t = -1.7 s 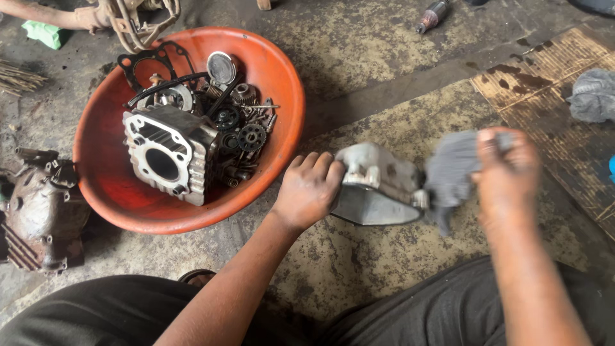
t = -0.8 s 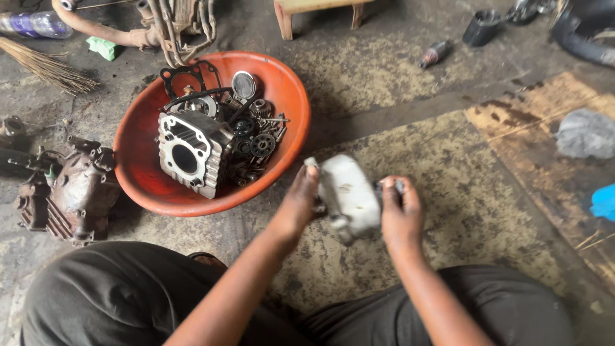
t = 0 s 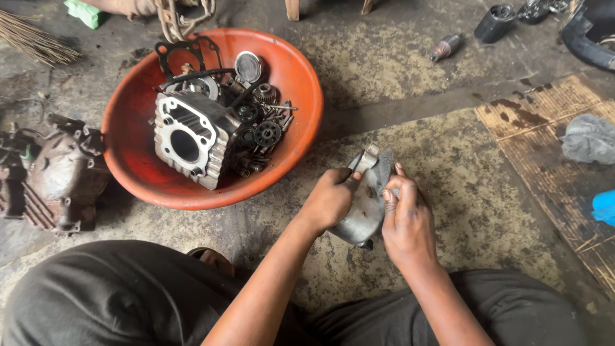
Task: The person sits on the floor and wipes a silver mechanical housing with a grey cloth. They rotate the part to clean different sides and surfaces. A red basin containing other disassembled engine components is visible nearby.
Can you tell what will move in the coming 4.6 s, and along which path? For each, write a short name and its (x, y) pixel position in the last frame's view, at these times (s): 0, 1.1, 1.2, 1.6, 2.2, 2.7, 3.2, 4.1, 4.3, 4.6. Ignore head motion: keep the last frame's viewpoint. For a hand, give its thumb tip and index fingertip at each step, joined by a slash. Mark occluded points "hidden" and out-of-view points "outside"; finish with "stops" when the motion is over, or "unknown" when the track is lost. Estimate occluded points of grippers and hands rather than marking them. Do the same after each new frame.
silver metal engine cover: (359, 207) (366, 183) (366, 183) (366, 205) (358, 205) (358, 190) (362, 196) (372, 184) (361, 191) (364, 196)
grey wiping cloth: (386, 175) (361, 216) (364, 216) (385, 178) (383, 178) (365, 207) (382, 186) (372, 214) (382, 195) (397, 181)
left hand: (359, 173)/(361, 183) (363, 175)/(359, 184) (363, 173)/(359, 181) (367, 184)/(361, 192) (357, 191)/(364, 186) (362, 178)/(357, 188) (369, 177)/(363, 186) (367, 175)/(365, 181) (368, 178)/(365, 185) (364, 170)/(363, 175)
right hand: (387, 189)/(393, 182) (372, 220)/(384, 193) (375, 218)/(390, 199) (387, 156)/(380, 156) (400, 163)/(396, 166) (375, 206)/(391, 176) (386, 190)/(400, 167) (359, 227)/(381, 194) (396, 177)/(396, 167) (398, 163)/(381, 161)

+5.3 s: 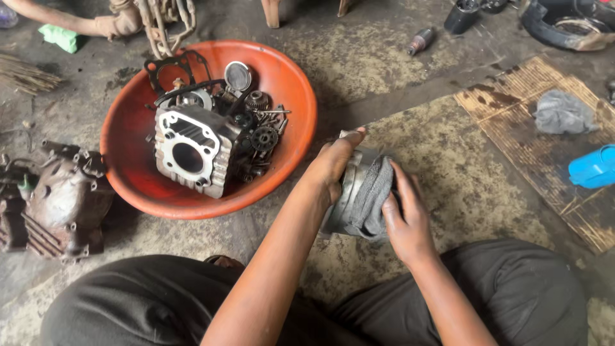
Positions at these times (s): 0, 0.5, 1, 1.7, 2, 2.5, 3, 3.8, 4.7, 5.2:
silver metal engine cover: (350, 187) (354, 204) (354, 211) (358, 203) (362, 202) (364, 196) (360, 195) (358, 193) (362, 197) (357, 181)
grey wiping cloth: (372, 197) (381, 201) (369, 192) (375, 199) (383, 181) (393, 173) (384, 186) (375, 176) (368, 173) (376, 169)
left hand: (362, 130)/(367, 137) (370, 151)/(373, 158) (372, 148)/(339, 147) (364, 142)/(364, 132) (352, 142)/(348, 137) (358, 135)/(355, 136) (350, 133)/(350, 134) (343, 135)/(345, 136) (346, 137)/(341, 133) (344, 134)/(319, 136)
right hand: (385, 195)/(391, 162) (397, 168)/(391, 167) (379, 167)/(382, 157) (375, 171)/(376, 144) (360, 124)/(369, 133) (378, 214)/(382, 184) (360, 127)/(365, 135) (380, 197)/(386, 162) (374, 156)/(368, 141) (376, 208)/(376, 172)

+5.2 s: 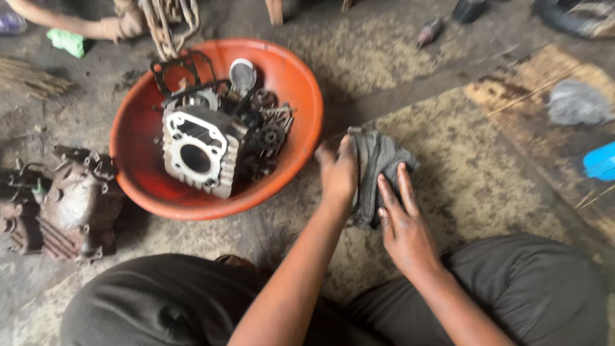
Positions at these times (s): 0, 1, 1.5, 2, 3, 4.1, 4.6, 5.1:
silver metal engine cover: (359, 183) (364, 205) (361, 202) (365, 193) (372, 187) (365, 198) (357, 165) (364, 189)
grey wiping cloth: (379, 171) (389, 192) (390, 196) (391, 180) (381, 172) (381, 177) (384, 165) (384, 175)
left hand: (346, 135)/(321, 136) (387, 146)/(376, 156) (379, 141)/(368, 158) (369, 130)/(365, 142) (368, 134)/(373, 155) (367, 132)/(358, 153) (405, 217)/(395, 189) (375, 145)/(363, 154)
right hand: (379, 210)/(379, 174) (394, 155)/(390, 164) (376, 229)/(387, 190) (406, 178)/(391, 159) (375, 138)/(364, 144) (391, 173)/(390, 150) (404, 169)/(398, 150) (396, 151)/(380, 150)

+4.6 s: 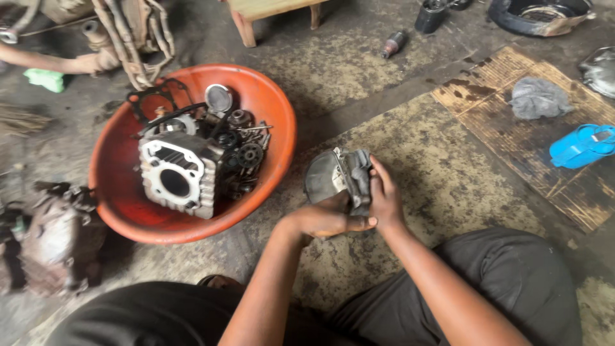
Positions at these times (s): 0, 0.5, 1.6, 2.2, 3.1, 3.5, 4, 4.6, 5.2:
silver metal engine cover: (332, 178) (340, 201) (329, 201) (339, 205) (346, 196) (359, 198) (355, 206) (349, 198) (352, 199)
grey wiping cloth: (359, 175) (359, 185) (329, 175) (340, 182) (364, 170) (400, 179) (395, 196) (397, 187) (401, 150)
left hand: (376, 224)/(369, 198) (343, 158)/(336, 167) (314, 141)/(327, 162) (313, 146)/(326, 157) (328, 147)/(332, 157) (333, 148)/(353, 161) (336, 155)/(334, 172) (327, 153)/(324, 158) (330, 157)/(326, 157)
right hand: (377, 178)/(372, 160) (367, 161)/(354, 161) (340, 189)/(333, 160) (330, 159)/(330, 152) (367, 155)/(355, 158) (406, 163)/(387, 169) (405, 172)/(396, 181) (422, 155)/(414, 159) (389, 169)/(396, 171)

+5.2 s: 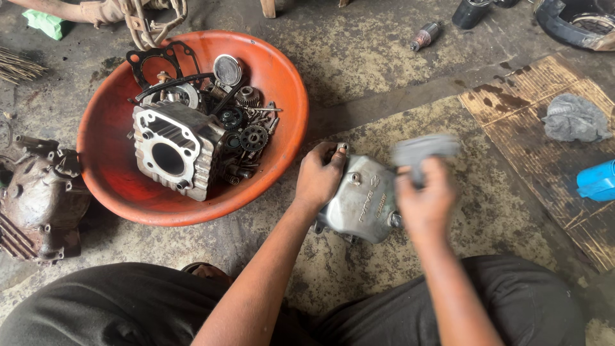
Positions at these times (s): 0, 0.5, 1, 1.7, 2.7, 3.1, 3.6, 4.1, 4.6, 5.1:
silver metal engine cover: (359, 199) (361, 189) (356, 187) (362, 201) (368, 202) (365, 195) (368, 199) (368, 198) (372, 194) (374, 193)
grey wiping cloth: (423, 154) (371, 206) (369, 204) (383, 175) (386, 178) (400, 179) (386, 164) (377, 150) (406, 154) (404, 159)
left hand: (342, 150)/(338, 148) (336, 151)/(330, 145) (338, 155)/(334, 146) (345, 156)/(339, 145) (356, 159)/(351, 141) (352, 152)/(347, 137) (360, 156)/(355, 139) (360, 155)/(355, 137) (354, 152)/(348, 135) (358, 153)/(350, 137)
right hand: (405, 173)/(413, 176) (350, 250)/(355, 242) (359, 239)/(359, 228) (393, 175)/(396, 161) (384, 187)/(421, 136) (408, 191)/(441, 145) (392, 161)/(409, 133) (396, 149)/(407, 109) (424, 134)/(422, 125) (426, 135)/(405, 127)

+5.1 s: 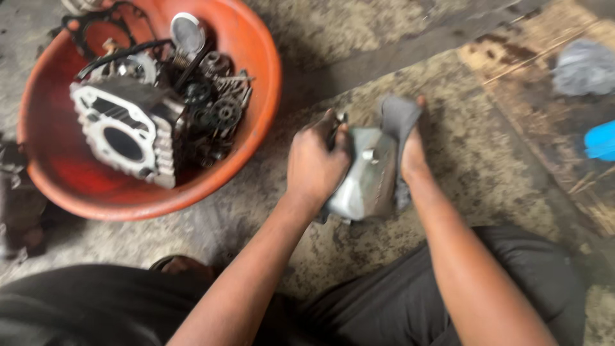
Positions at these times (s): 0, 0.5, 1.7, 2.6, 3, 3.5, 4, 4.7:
silver metal engine cover: (363, 173) (370, 179) (353, 188) (351, 171) (349, 171) (343, 175) (348, 171) (351, 170)
grey wiping cloth: (399, 130) (406, 127) (548, 169) (442, 138) (387, 129) (351, 154) (386, 129) (479, 136)
left hand: (342, 129)/(332, 111) (352, 132)/(343, 111) (328, 134)/(330, 134) (309, 134)/(322, 124) (305, 127)/(317, 128) stops
right hand: (422, 100)/(400, 92) (420, 100)/(426, 75) outside/(607, 90) (439, 137)/(447, 127) (396, 144)/(407, 137) (368, 163)/(362, 153) (387, 147)/(389, 138) (502, 130)/(523, 91)

